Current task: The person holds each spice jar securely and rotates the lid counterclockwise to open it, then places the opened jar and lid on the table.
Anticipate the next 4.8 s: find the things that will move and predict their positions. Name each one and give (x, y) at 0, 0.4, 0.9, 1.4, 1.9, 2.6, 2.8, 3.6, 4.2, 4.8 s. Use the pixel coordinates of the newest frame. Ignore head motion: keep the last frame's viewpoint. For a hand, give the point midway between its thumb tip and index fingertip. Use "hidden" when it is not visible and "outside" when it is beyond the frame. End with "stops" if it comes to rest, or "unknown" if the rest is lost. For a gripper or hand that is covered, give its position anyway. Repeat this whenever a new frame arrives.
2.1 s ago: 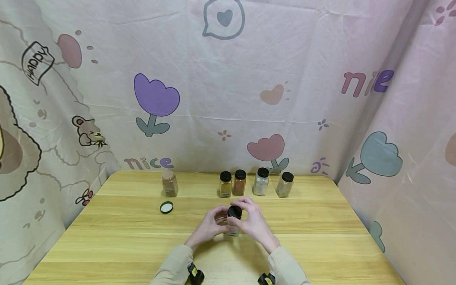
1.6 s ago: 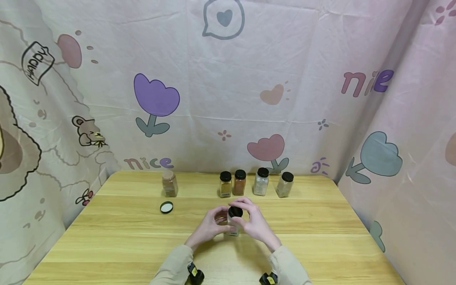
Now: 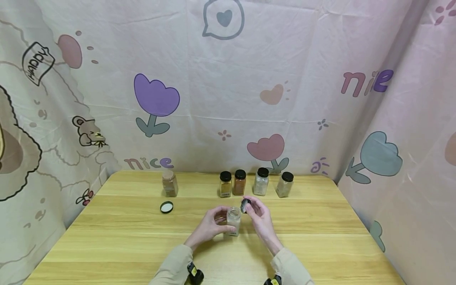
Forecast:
glass spice jar with pale beige powder: (233, 222) (231, 221) (221, 216) (209, 206) (201, 198) (196, 189) (195, 187) stops
black jar lid with white liner: (245, 206) (245, 206) (241, 211) (233, 217) (227, 221) (219, 219) (217, 217) (211, 213) (204, 210) (197, 207)
left hand: (230, 222) (227, 221) (217, 215) (205, 206) (195, 195) (188, 187) (188, 184) (183, 184) (174, 186) (166, 187)
right hand: (241, 203) (240, 207) (236, 213) (227, 218) (220, 222) (212, 221) (210, 219) (203, 215) (196, 213) (191, 210)

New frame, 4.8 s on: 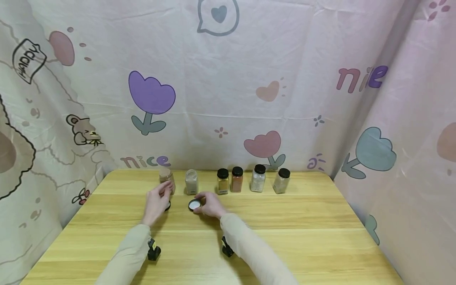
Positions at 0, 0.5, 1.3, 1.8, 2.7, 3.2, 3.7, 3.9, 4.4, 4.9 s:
left hand: (163, 185) (163, 186) (166, 188) (176, 189) (200, 190) (206, 185) (214, 180) (216, 179) stops
right hand: (188, 207) (184, 205) (200, 203) (224, 200) (247, 204) stops

